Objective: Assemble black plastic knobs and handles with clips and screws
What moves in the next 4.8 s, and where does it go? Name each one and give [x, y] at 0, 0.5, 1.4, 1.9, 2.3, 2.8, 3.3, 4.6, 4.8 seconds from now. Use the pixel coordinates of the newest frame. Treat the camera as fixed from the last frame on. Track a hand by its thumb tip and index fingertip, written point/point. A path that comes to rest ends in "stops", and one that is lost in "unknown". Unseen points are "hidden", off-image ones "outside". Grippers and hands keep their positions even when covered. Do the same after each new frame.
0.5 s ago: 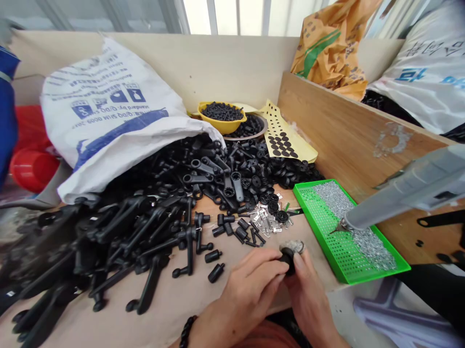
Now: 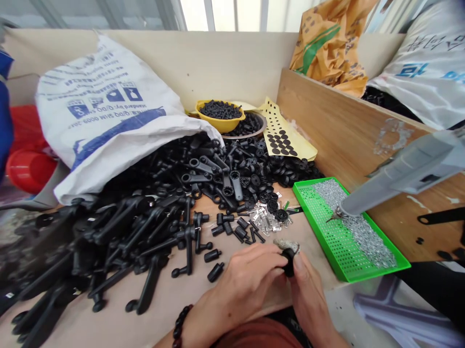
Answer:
round black knob with metal pin: [288, 261] [288, 259] [289, 261] [287, 260] [288, 260] [290, 259] [290, 258] [296, 264] [298, 270]
black cylindrical sleeve: hidden [275, 260] [274, 260] [274, 258] [274, 256] [275, 257] [278, 258] [272, 269] [268, 263]
left hand: [277, 270]/[291, 267] [279, 263]/[287, 259] [278, 265]/[285, 262] [276, 269]/[291, 268] [275, 258]/[281, 259] [278, 265]/[291, 265] [278, 261]/[289, 257] [277, 253]/[269, 267] [270, 253]/[266, 258]

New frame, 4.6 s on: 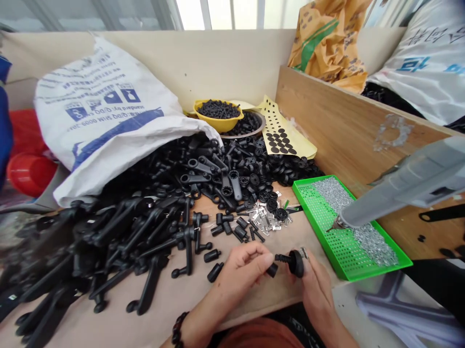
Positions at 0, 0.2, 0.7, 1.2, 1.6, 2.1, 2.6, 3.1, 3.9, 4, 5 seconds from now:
round black knob with metal pin: [296, 263] [297, 270] [291, 273] [289, 264] [292, 260] [290, 262] [302, 249] [301, 249] [294, 251] [292, 251] [285, 263]
black cylindrical sleeve: [271, 269] [267, 262] [271, 259] [276, 265] [271, 254] [271, 270] hidden hidden hidden hidden hidden
black cylindrical sleeve: [212, 255] [212, 255] [212, 255] [212, 255] [212, 255] [212, 255] [212, 255] [212, 255] [216, 257] [228, 252] [269, 258]
left hand: [276, 252]/[269, 267] [269, 253]/[265, 258] [272, 250]/[271, 253] [276, 266]/[289, 267] [272, 259]/[277, 251] [280, 254]/[273, 268] [245, 220]/[251, 219] [218, 209]/[226, 206] [210, 257]/[221, 256] [227, 259]/[237, 242] [279, 263]/[284, 257]
right hand: [297, 262]/[289, 267] [306, 268]/[294, 283] [296, 274]/[291, 283] [294, 266]/[283, 264] [295, 255]/[282, 267] [296, 265]/[290, 278] [306, 247]/[299, 260] [304, 247]/[297, 261] [299, 248]/[291, 265] [296, 250]/[290, 269] [290, 262]/[286, 276]

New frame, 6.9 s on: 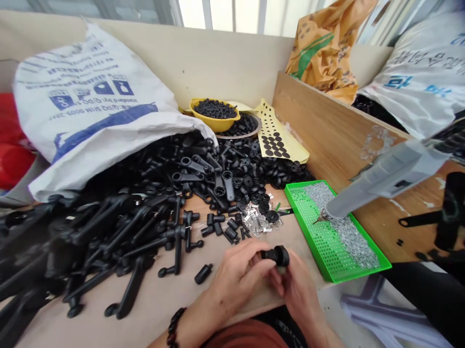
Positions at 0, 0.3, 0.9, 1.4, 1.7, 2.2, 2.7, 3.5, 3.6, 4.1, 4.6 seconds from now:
round black knob with metal pin: [281, 256] [282, 255] [284, 255] [280, 256] [279, 259] [294, 252] [290, 249] [290, 253] [288, 253] [302, 252] [296, 254]
black cylindrical sleeve: [268, 255] [269, 255] [271, 255] [267, 254] [270, 261] [281, 251] [278, 248] [278, 250] [276, 250] [287, 248] [284, 249]
black plastic crank handle: [229, 186] [229, 186] [229, 186] [229, 186] [229, 186] [229, 186] [229, 186] [219, 172] [216, 162] [256, 217] [269, 248]
left hand: [270, 261]/[276, 257] [269, 262]/[283, 263] [271, 259]/[283, 258] [270, 258]/[278, 261] [270, 264]/[279, 265] [227, 216]/[234, 210] [212, 194]/[224, 190] [221, 174]/[224, 172] [220, 167]/[221, 166] [257, 220]/[261, 218] [283, 266]/[279, 242]
right hand: [284, 248]/[274, 269] [280, 249]/[271, 269] [283, 252]/[272, 264] [280, 248]/[268, 267] [281, 252]/[273, 268] [292, 240]/[282, 260] [292, 240]/[277, 256] [295, 242]/[281, 260] [293, 241]/[280, 258] [304, 240]/[290, 257] [303, 256]/[302, 273]

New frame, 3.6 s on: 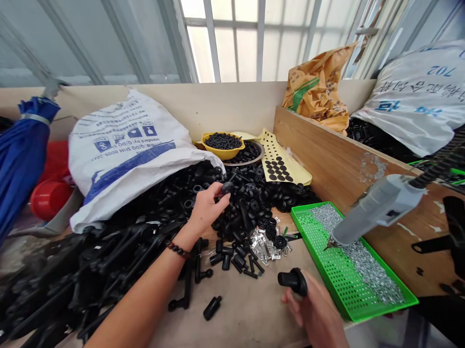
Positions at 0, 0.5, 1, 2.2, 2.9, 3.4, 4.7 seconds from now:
round black knob with metal pin: [299, 282] [313, 281] [307, 283] [305, 279] [293, 283] [311, 297] [323, 281]
black cylindrical sleeve: [286, 279] [297, 276] [294, 277] hidden hidden hidden hidden
black plastic crank handle: [225, 189] [264, 243] [278, 277] [293, 296] [278, 284] [297, 296] [305, 294]
left hand: [228, 194]/[229, 192] [264, 246]/[268, 244] [293, 297]/[288, 269] [295, 303]/[297, 268] [287, 290]/[290, 275] [308, 307]/[315, 292] [316, 281]/[317, 274]
right hand: [302, 269]/[291, 289] [314, 267]/[302, 287] [313, 286]/[315, 305] [308, 274]/[311, 300] [300, 291]/[300, 310] [317, 296]/[317, 318] unknown

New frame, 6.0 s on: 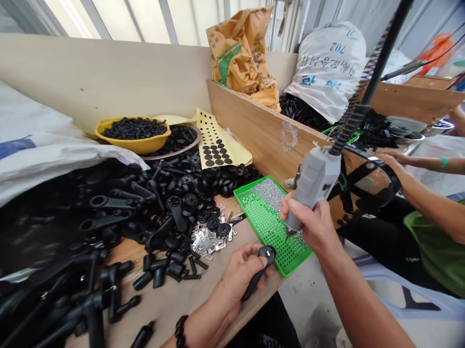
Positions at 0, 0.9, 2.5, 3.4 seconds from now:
black plastic crank handle: [258, 272] [259, 270] [265, 265] [267, 263]
gray electric screwdriver: [312, 186] [322, 201] [344, 217] [340, 209]
left hand: [271, 255]/[271, 254] [270, 258]/[269, 253] [273, 261]/[272, 258] [277, 267]/[277, 259]
right hand: [287, 201]/[287, 206] [292, 212]/[290, 222] [313, 245]/[294, 243] [305, 220]/[302, 227]

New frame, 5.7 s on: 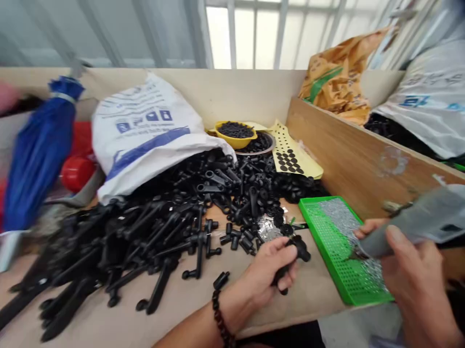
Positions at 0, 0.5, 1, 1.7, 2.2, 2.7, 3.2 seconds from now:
round black knob with metal pin: [304, 253] [312, 271] [270, 272] hidden hidden hidden hidden
black plastic crank handle: [286, 265] [293, 284] [252, 264] hidden hidden hidden hidden
gray electric screwdriver: [418, 223] [374, 233] stops
left hand: [301, 250]/[300, 255] [298, 260]/[302, 273] [260, 269]/[265, 253] [176, 227]/[177, 214] [192, 238]/[192, 224] [225, 243]/[229, 235] [250, 255]/[256, 248]
right hand: [388, 226]/[376, 225] [312, 283]/[307, 271] unknown

